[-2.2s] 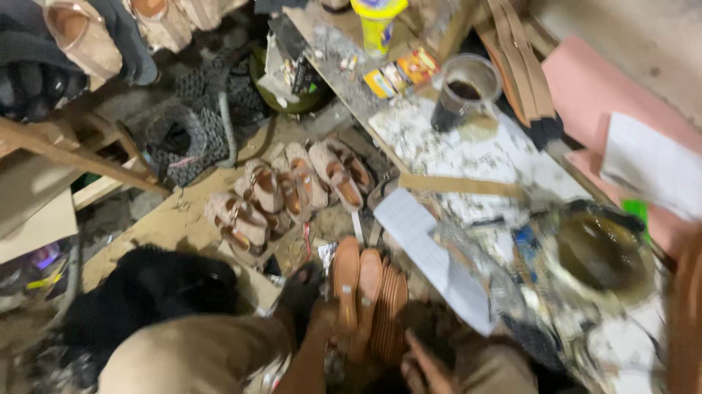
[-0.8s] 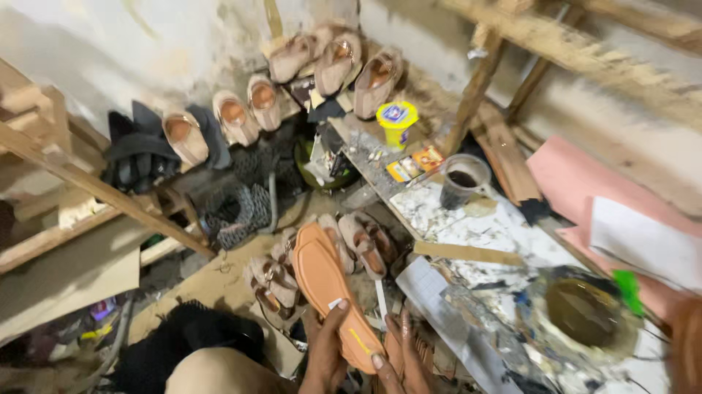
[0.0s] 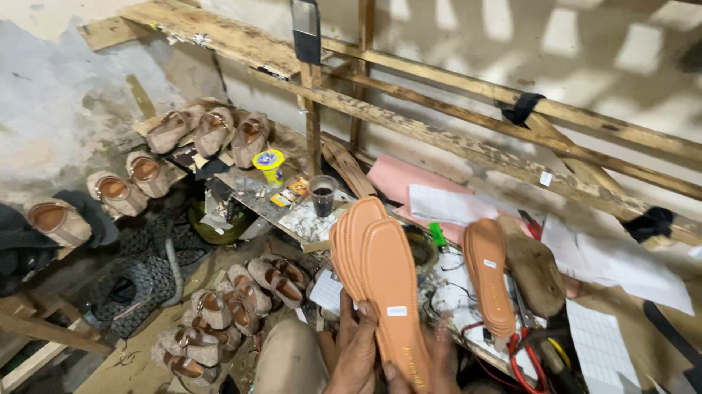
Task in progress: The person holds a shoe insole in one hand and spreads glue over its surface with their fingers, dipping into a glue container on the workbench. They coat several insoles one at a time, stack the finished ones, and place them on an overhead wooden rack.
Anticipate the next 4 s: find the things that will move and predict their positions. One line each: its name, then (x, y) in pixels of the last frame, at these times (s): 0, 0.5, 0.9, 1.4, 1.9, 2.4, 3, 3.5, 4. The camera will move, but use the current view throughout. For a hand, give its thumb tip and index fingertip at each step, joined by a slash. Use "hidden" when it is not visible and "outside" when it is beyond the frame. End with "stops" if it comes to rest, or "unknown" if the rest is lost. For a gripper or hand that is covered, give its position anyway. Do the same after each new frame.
stack of tan insoles: (380, 287) (398, 285) (401, 278) (434, 293) (430, 299) (426, 301) (445, 298) (451, 294) (344, 303)
left hand: (364, 300)/(358, 277) (390, 311)/(366, 272) (398, 295)/(367, 266) (430, 308)/(422, 281) (411, 327)/(413, 279) (417, 318)/(419, 287) (443, 304)/(438, 284) (412, 290)/(440, 289) (328, 318)/(338, 296)
right hand: (405, 358)/(468, 322) (433, 354)/(505, 324) (462, 336)/(521, 316) (471, 344)/(518, 297) (480, 360)/(527, 316) (472, 362)/(537, 324) (474, 356)/(530, 317) (474, 356)/(543, 315) (368, 366)/(412, 306)

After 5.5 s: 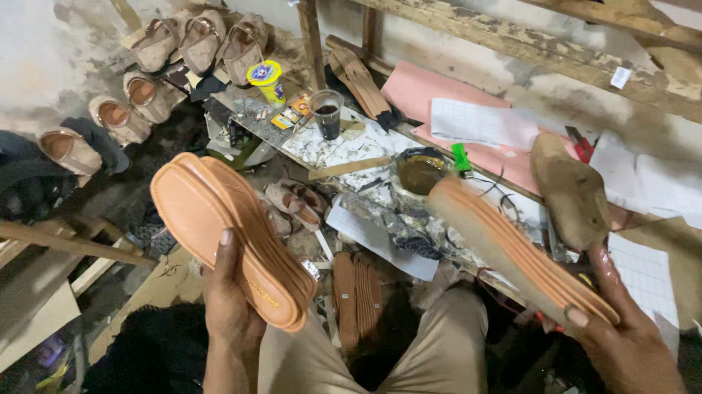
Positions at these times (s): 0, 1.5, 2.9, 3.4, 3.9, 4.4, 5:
stack of tan insoles: (233, 239) (506, 215) (517, 216) stops
smaller stack of tan insoles: (522, 252) hidden (484, 259) (484, 259) hidden hidden hidden
tan insole with cream underside: hidden hidden (371, 236) (388, 236) (389, 232) (393, 204) (400, 203)
left hand: (229, 235)/(245, 215) (506, 247)/(485, 188) (364, 241)/(378, 191) (380, 234)/(403, 186) (385, 221)/(408, 181) (388, 177)/(407, 160) (390, 175)/(415, 174)
right hand: (554, 306)/(578, 255) (520, 291)/(578, 279) (449, 190)/(426, 184) (469, 191)/(439, 162) (467, 212)/(436, 178) (445, 244)/(407, 219) (449, 230)/(398, 207)

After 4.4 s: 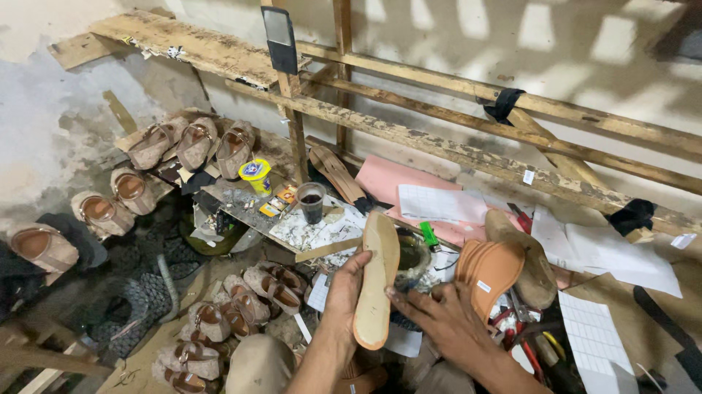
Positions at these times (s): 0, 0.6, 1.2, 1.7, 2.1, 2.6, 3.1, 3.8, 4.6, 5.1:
tan insole with cream underside: (376, 280) (382, 279) (377, 277) (384, 290) (380, 298) (389, 312) (382, 322) (351, 283) outside outside
left hand: (370, 255)/(384, 239) (371, 254)/(394, 251) (357, 252)/(376, 239) (334, 249)/(387, 232) (335, 255)/(387, 237) (373, 290)/(396, 269) (371, 309)/(387, 264) (336, 263)/(341, 233) (333, 252)/(351, 227) (351, 279)/(370, 262)
right hand: (429, 316)/(391, 294) (430, 302)/(382, 283) (428, 333)/(384, 307) (431, 316)/(388, 276) (430, 315)/(380, 283) (437, 293)/(386, 260) (442, 276)/(414, 246) (399, 363)/(380, 337) outside outside

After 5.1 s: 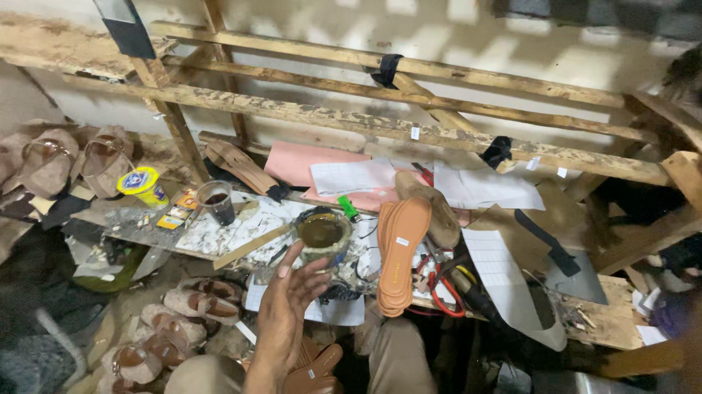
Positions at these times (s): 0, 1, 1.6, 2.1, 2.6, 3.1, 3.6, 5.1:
tan insole with cream underside: hidden (364, 273) (296, 320) (304, 299) (304, 286) (309, 277) (316, 289) (305, 274)
left hand: (287, 269)/(303, 247) (357, 306)/(347, 277) (298, 319)/(294, 281) (301, 287)/(311, 245) (299, 265)/(304, 229) (301, 250)/(313, 227) (305, 273)/(317, 235) (297, 267)/(306, 227)
right hand: (642, 157)/(673, 100) (376, 263)/(422, 199) (349, 234)/(352, 227) (374, 259)/(326, 243) (365, 278)/(326, 269) (369, 270)/(319, 264) (366, 249)/(323, 227) (368, 243)/(312, 230)

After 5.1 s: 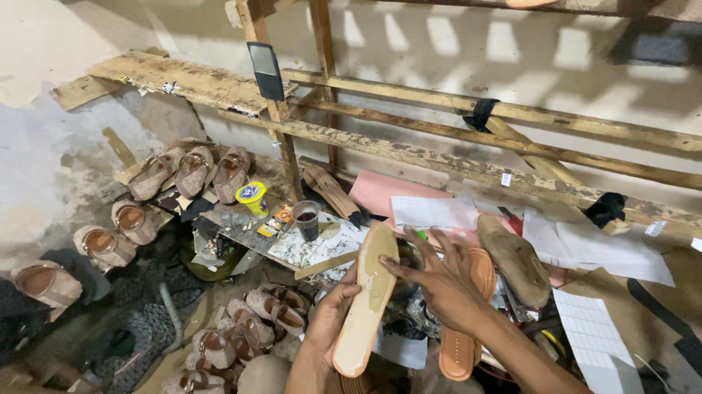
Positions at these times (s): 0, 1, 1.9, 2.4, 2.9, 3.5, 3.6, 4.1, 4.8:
tan insole with cream underside: (366, 300) (371, 282) (351, 276) (530, 161) outside outside outside hidden hidden
tan insole with cream underside: hidden hidden hidden hidden (457, 304) (449, 280) (442, 297) (338, 323) (365, 322)
left hand: (360, 291)/(374, 254) (356, 274)/(365, 243) (340, 274)/(328, 237) (405, 239)/(409, 199) (452, 312)/(448, 280) (445, 321)/(442, 287) (428, 323)/(440, 290) (347, 335)/(336, 304) (364, 326)/(366, 280)
right hand: (433, 281)/(379, 258) (426, 316)/(379, 297) (408, 323)/(416, 287) (577, 246)/(622, 206) outside (491, 297)/(505, 239) (471, 295)/(510, 235) (389, 292)/(392, 258) (411, 297)/(389, 266)

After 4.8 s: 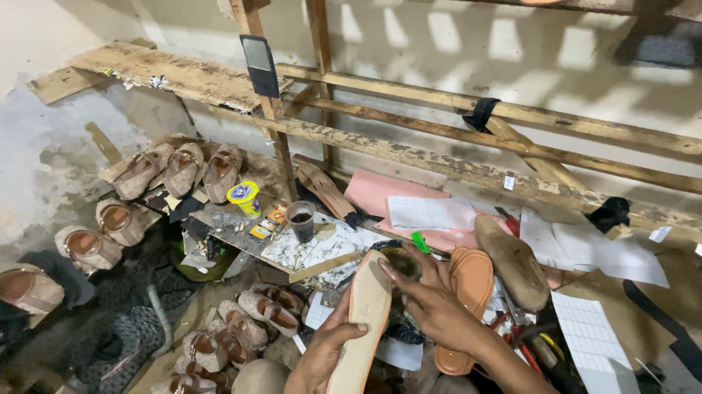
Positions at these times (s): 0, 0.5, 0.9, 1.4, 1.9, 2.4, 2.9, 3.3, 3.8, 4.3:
tan insole with cream underside: (362, 326) (365, 327) (355, 318) (359, 317) (346, 310) (360, 303) (367, 289) (355, 282) (371, 316) (352, 269)
left hand: (361, 330)/(362, 283) (362, 325)/(376, 275) (342, 294)/(367, 273) (347, 296)/(362, 264) (329, 287)/(346, 273) (329, 271)/(362, 257) (346, 265)/(369, 254) (338, 265)/(355, 251) (362, 303)/(377, 263) (333, 258)/(323, 226)
right hand: (408, 301)/(386, 269) (427, 278)/(378, 255) (410, 307)/(357, 312) (426, 299)/(383, 281) (384, 288)/(385, 262) (402, 308)/(367, 277) (410, 296)/(356, 296) (416, 337)/(366, 333) (433, 264)/(389, 241) (406, 308)/(419, 262)

